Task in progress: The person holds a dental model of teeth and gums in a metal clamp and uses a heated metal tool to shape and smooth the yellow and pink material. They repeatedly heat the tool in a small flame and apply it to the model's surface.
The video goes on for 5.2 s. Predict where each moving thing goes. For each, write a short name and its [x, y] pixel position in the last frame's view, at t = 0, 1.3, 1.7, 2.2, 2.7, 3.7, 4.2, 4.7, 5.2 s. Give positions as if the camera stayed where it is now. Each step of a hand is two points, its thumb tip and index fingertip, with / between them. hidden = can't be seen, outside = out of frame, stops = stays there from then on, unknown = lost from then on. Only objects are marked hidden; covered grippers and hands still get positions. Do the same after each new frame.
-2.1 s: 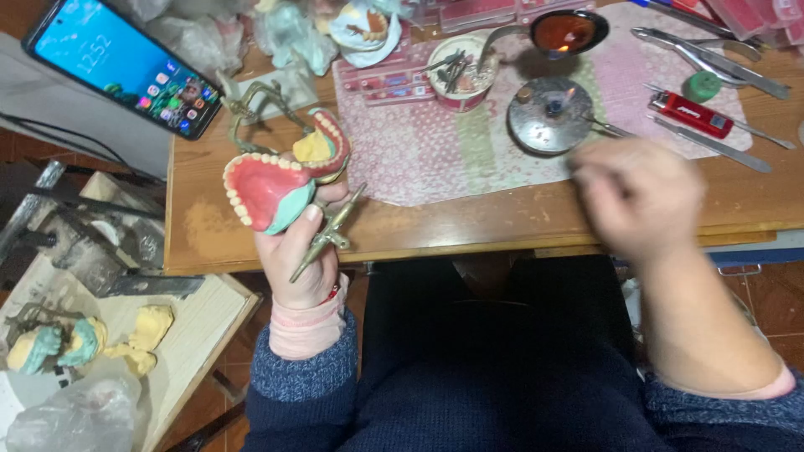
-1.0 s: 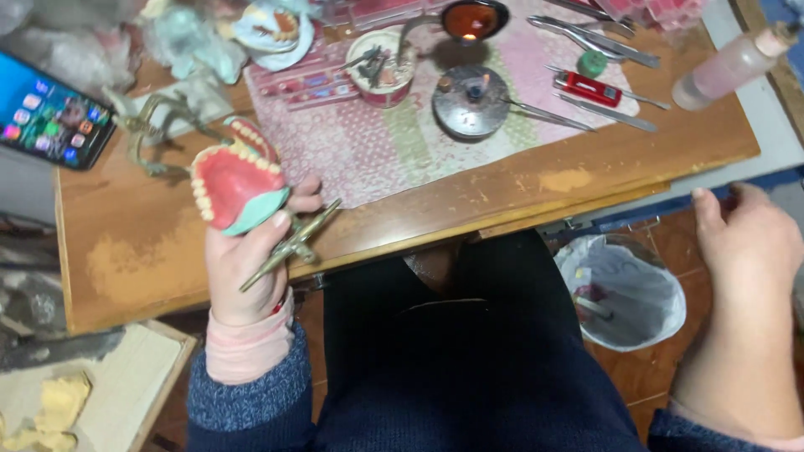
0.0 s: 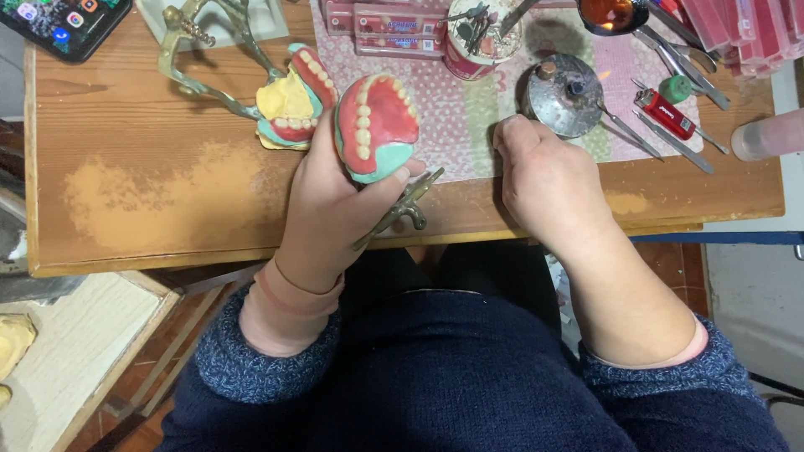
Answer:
upper denture model with brass hinge arm: [379, 141] [377, 140] [374, 136] [375, 135] [375, 133] [370, 130] stops
left hand: [413, 170]/[383, 104] [412, 167]/[381, 105] [407, 166]/[377, 96] [405, 160]/[373, 94] [408, 164]/[374, 95] [404, 161]/[366, 91] [400, 163]/[367, 95] [401, 161]/[364, 93] [399, 160]/[363, 89]
right hand: [506, 149]/[503, 139] [510, 148]/[503, 146] [496, 154]/[492, 149] [499, 152]/[495, 146] [497, 151]/[499, 145] [495, 148]/[487, 146] [488, 148]/[485, 144] [498, 147]/[497, 146] [498, 144]/[496, 141]

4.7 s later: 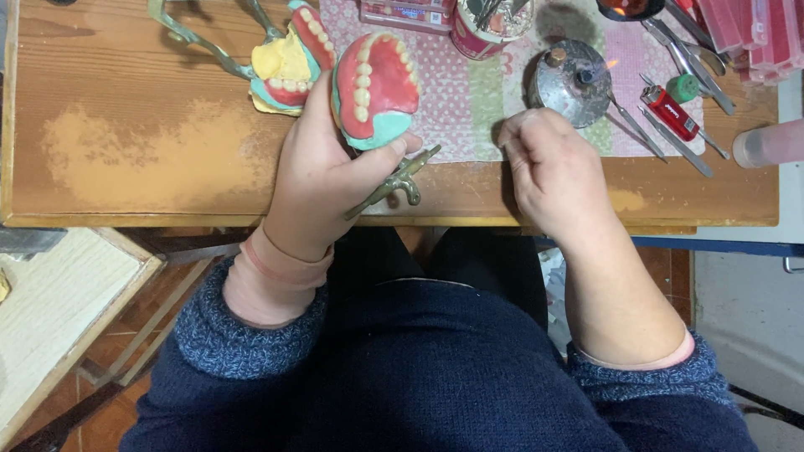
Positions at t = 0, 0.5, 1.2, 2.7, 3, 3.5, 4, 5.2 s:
upper denture model with brass hinge arm: [378, 107] [375, 103] [374, 97] [348, 99] [341, 91] [337, 86] [330, 87] outside
left hand: [411, 142]/[378, 66] [409, 141]/[377, 62] [407, 134]/[378, 52] [367, 135]/[351, 51] [360, 128]/[343, 42] [358, 123]/[340, 35] [355, 122]/[349, 50] [94, 182]/[25, 106]
right hand: [508, 139]/[507, 137] [509, 135]/[507, 132] [500, 142]/[496, 138] outside outside outside outside [643, 210]/[643, 229]

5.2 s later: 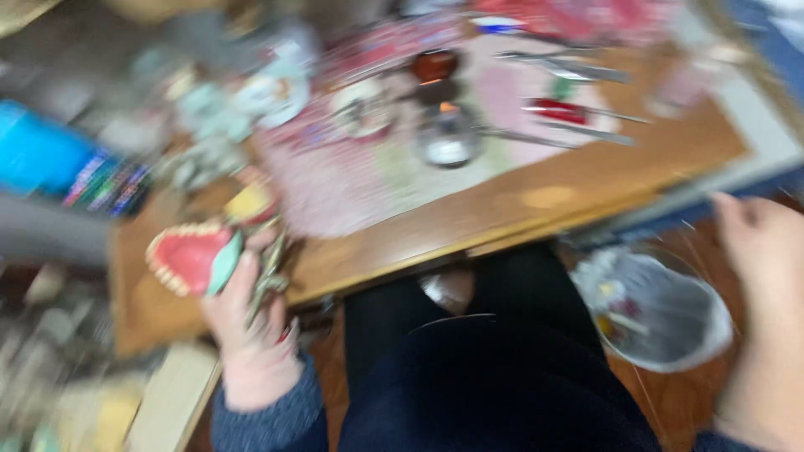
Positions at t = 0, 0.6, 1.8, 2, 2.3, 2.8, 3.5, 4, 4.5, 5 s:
upper denture model with brass hinge arm: [207, 261] [153, 277] [217, 220] [242, 202] [253, 190] [261, 185] stops
lower denture on yellow cast in brass articulator: [246, 201] [246, 201] [239, 188] [201, 186] [274, 177] [440, 163] [513, 150] [532, 108] [496, 108] [507, 104]
thin metal wax spatula: [528, 137] [528, 137] [528, 137] [528, 137] [528, 137] [528, 137] [528, 137] [579, 138] [631, 139] [620, 140]
left hand: [249, 255]/[224, 226] [191, 255]/[175, 231] [251, 229]/[203, 191] [272, 216]/[225, 175] [280, 204]/[211, 165] [362, 212]/[293, 137] [473, 217]/[442, 145] [477, 191]/[430, 121] [466, 195]/[415, 126] [469, 195]/[414, 124]
right hand: [720, 205]/[737, 225] [350, 149]/[348, 79] [303, 135]/[310, 125] [322, 131]/[308, 117] [419, 127]/[402, 108] [508, 155]/[506, 134] [646, 143]/[667, 130] [653, 164]/[639, 153] [636, 129]/[617, 125] [637, 129]/[609, 127]

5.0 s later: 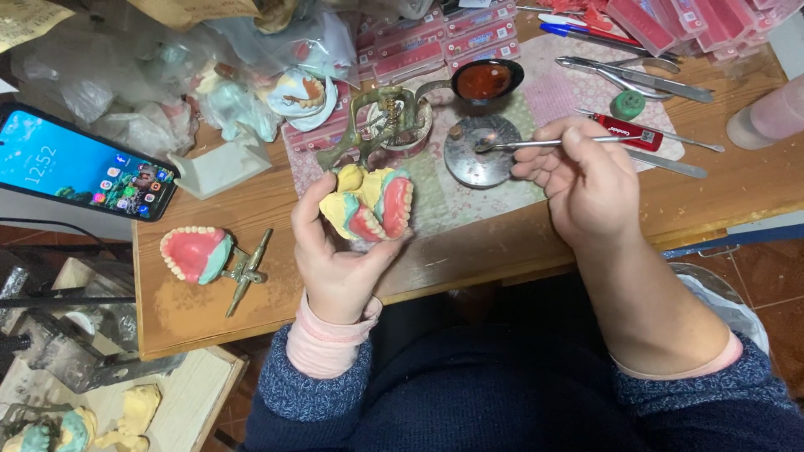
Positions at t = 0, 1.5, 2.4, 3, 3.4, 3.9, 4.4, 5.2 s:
thin metal wax spatula: [565, 142] [500, 192] [574, 93] [493, 193] [478, 212] [477, 216] [540, 143] [560, 135]
left hand: [409, 234]/[330, 178] [410, 238]/[336, 178] [412, 239]/[327, 182] [411, 240]/[333, 181] [411, 243]/[333, 182] [408, 241]/[332, 180] [406, 242]/[322, 186] [401, 242]/[314, 183]
right hand: [580, 129]/[550, 130] [510, 188]/[494, 188] [583, 85]/[566, 95] [507, 193]/[488, 186] [485, 216]/[468, 210] [485, 215]/[467, 211] [554, 128]/[538, 136] [560, 121]/[543, 128]

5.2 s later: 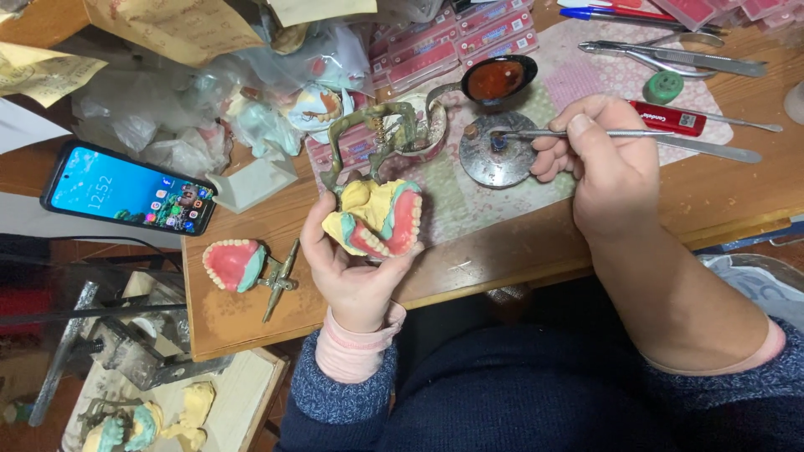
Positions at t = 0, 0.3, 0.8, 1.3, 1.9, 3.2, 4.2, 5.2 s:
thin metal wax spatula: [578, 133] [577, 135] [578, 137] [577, 137] [516, 211] [499, 251] [557, 192] [501, 231]
right hand: [582, 115]/[563, 124] [579, 118]/[561, 126] [579, 119]/[562, 126] [579, 119]/[560, 129] [530, 200]/[506, 201] [492, 260]/[471, 246] [547, 179]/[523, 176] [503, 227]/[482, 228]

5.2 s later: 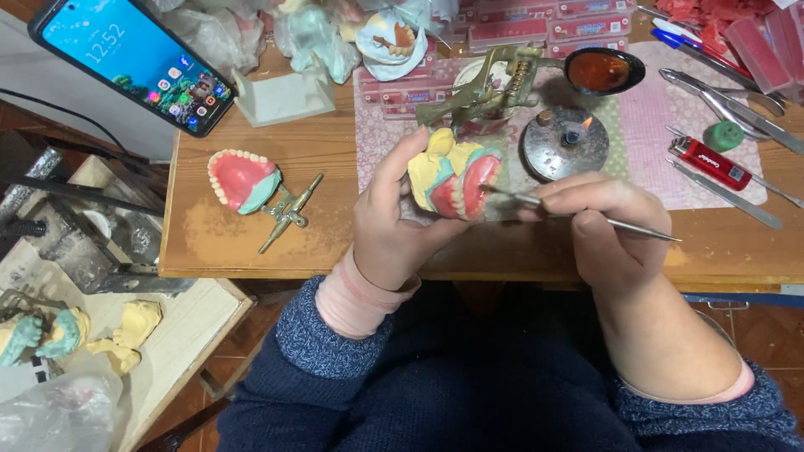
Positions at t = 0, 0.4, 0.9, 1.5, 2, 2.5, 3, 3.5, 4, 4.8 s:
thin metal wax spatula: [582, 215] [588, 212] [578, 227] [571, 210] [706, 95] [679, 116] [577, 198] [570, 205] [577, 212] [606, 204]
right hand: [589, 210]/[557, 207] [591, 206]/[564, 204] [575, 220]/[550, 212] [560, 215]/[541, 202] [737, 81]/[693, 91] [715, 102]/[665, 114] [570, 191]/[548, 183] [558, 206]/[542, 195] [572, 207]/[550, 201] [591, 200]/[564, 192]

